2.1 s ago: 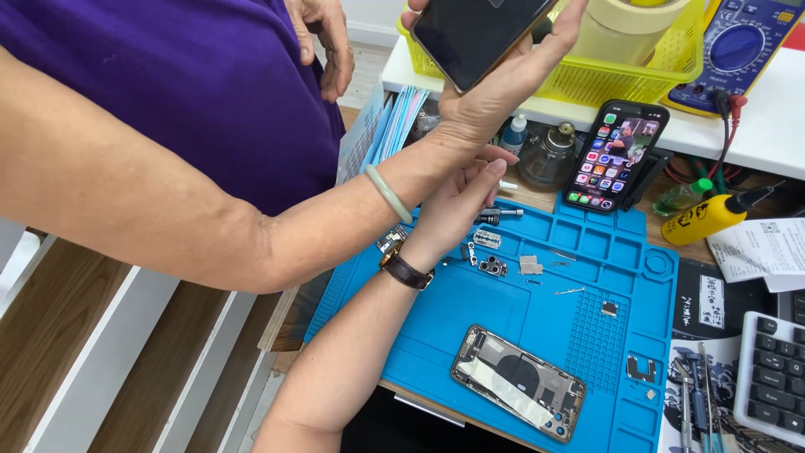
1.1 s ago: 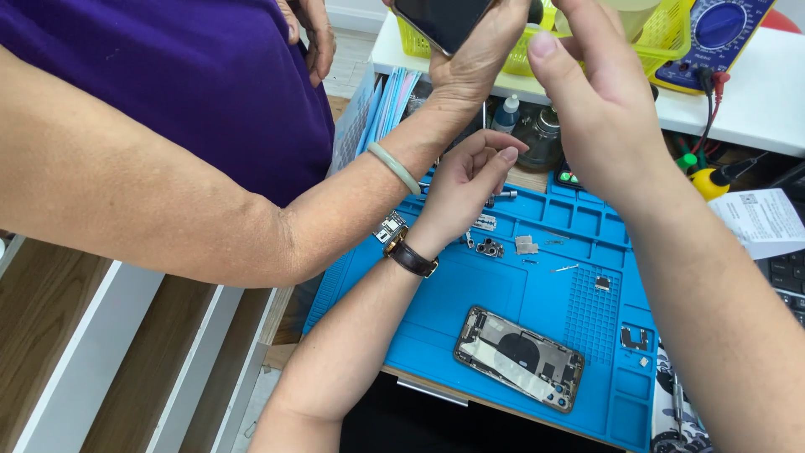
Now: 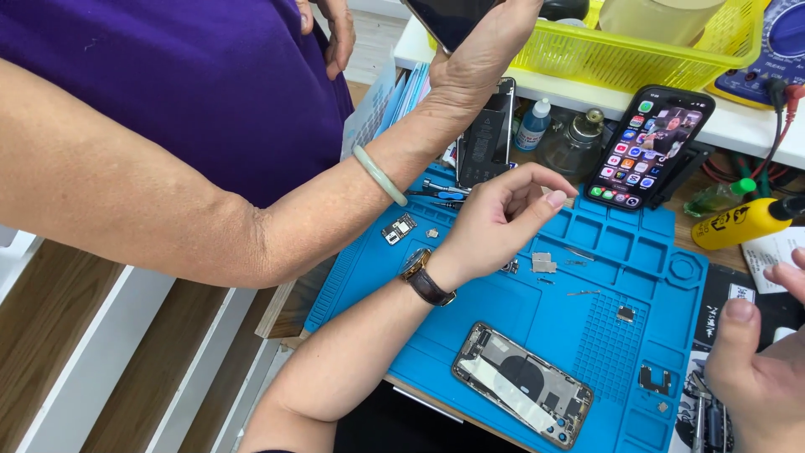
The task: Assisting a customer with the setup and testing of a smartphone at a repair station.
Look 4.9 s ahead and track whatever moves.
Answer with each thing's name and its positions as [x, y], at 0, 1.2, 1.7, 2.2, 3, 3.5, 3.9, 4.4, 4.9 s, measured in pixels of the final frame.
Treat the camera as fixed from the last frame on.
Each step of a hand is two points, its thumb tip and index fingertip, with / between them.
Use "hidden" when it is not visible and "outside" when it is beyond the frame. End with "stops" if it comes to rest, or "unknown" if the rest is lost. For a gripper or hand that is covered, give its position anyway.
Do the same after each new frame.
left hand: [561, 197]/[574, 194] [500, 168]/[531, 177] [519, 174]/[540, 175] [526, 182]/[543, 183] [577, 250]/[595, 213] [601, 294]/[605, 288] [598, 296]/[605, 292] stops

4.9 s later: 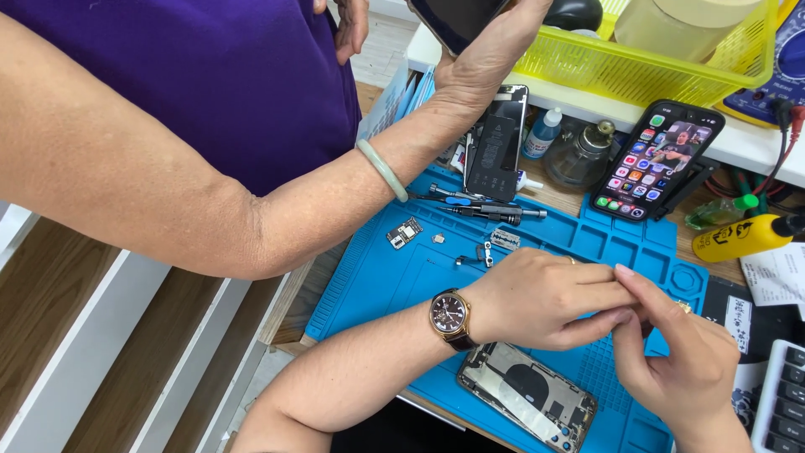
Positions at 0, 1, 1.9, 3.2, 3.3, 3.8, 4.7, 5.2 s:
left hand: [620, 311]/[625, 302] [623, 314]/[626, 307] [626, 316]/[627, 308] [628, 318]/[628, 309] [627, 312]/[627, 306] [587, 239]/[608, 233] [405, 103]/[452, 92] [472, 139]/[506, 132]
right hand: [637, 305]/[628, 272] [636, 308]/[627, 274] [636, 309]/[628, 278] [635, 309]/[626, 278] [634, 307]/[627, 274] outside outside [565, 5]/outside

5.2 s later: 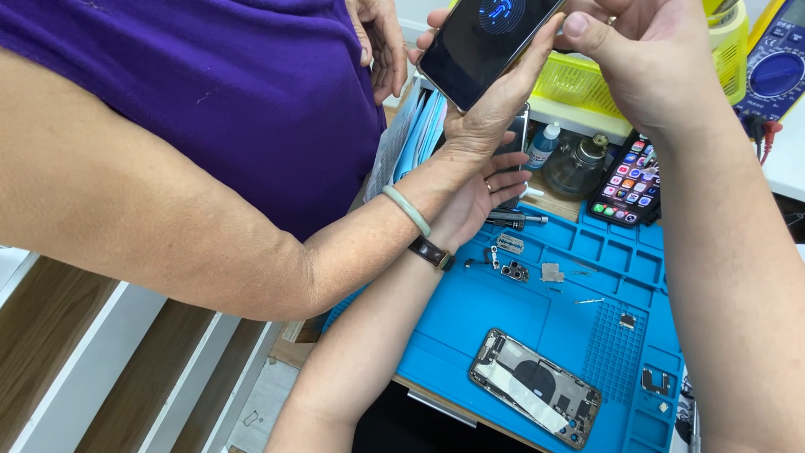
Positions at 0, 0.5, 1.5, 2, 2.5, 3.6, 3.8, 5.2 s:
left hand: [484, 147]/[514, 141] [514, 158]/[539, 156] [520, 160]/[545, 158] stops
right hand: [572, 33]/outside [564, 38]/outside [549, 36]/outside [547, 36]/outside [548, 42]/outside [544, 40]/outside [543, 44]/outside [531, 50]/outside

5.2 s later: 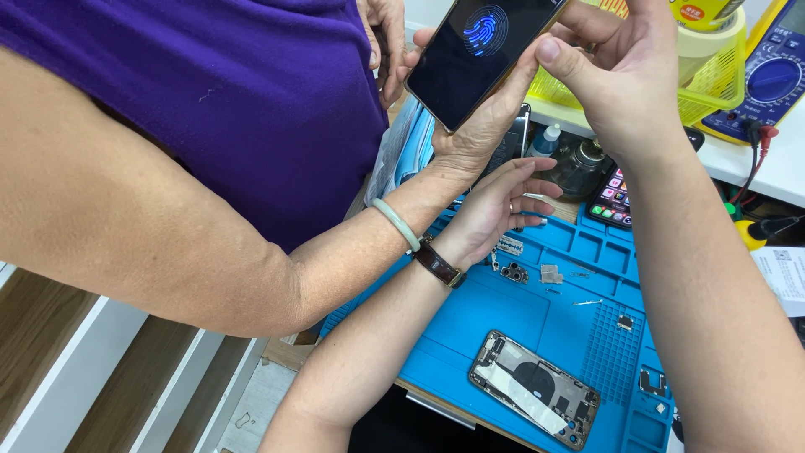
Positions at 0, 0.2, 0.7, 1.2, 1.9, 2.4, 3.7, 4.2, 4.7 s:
black smartphone with fingerprint screen: [482, 44] [482, 44] [556, 22] outside [732, 196] [666, 191] [583, 178] [542, 178] [453, 135]
clear yellowish phone case: [489, 50] [489, 50] [564, 32] outside [776, 231] [700, 209] [527, 180] [450, 153] [469, 155]
left hand: [529, 166]/[553, 165] [530, 167]/[556, 167] [707, 303]/[732, 269] outside/[782, 77] [621, 239]/[651, 213] [601, 219]/[632, 205] [496, 171]/[580, 174] [425, 175]/[482, 187] [453, 188]/[481, 182]
right hand: [542, 51]/outside [544, 49]/outside outside unknown

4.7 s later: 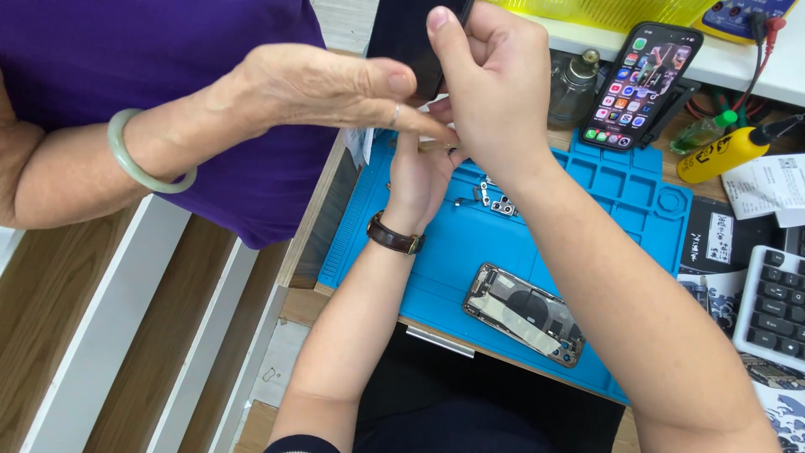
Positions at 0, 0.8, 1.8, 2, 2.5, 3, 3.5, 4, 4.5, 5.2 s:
black smartphone with fingerprint screen: [413, 38] hidden hidden outside stops
clear yellowish phone case: [439, 68] [473, 69] [586, 56] [586, 65] [578, 71] [589, 83] [591, 89] [599, 84] stops
left hand: [430, 112]/[459, 103] [432, 106]/[493, 90] [537, 112]/[566, 79] [539, 120]/[564, 80] [533, 126]/[556, 88] [544, 129]/[570, 93] [550, 129]/[572, 93] [556, 135]/[580, 99] stops
right hand: [436, 10]/[479, 71] [586, 122]/[568, 108] [667, 229]/[659, 225] [666, 227]/[655, 224] [655, 220]/[641, 222] [653, 221]/[640, 223] [647, 225]/[637, 225] stops

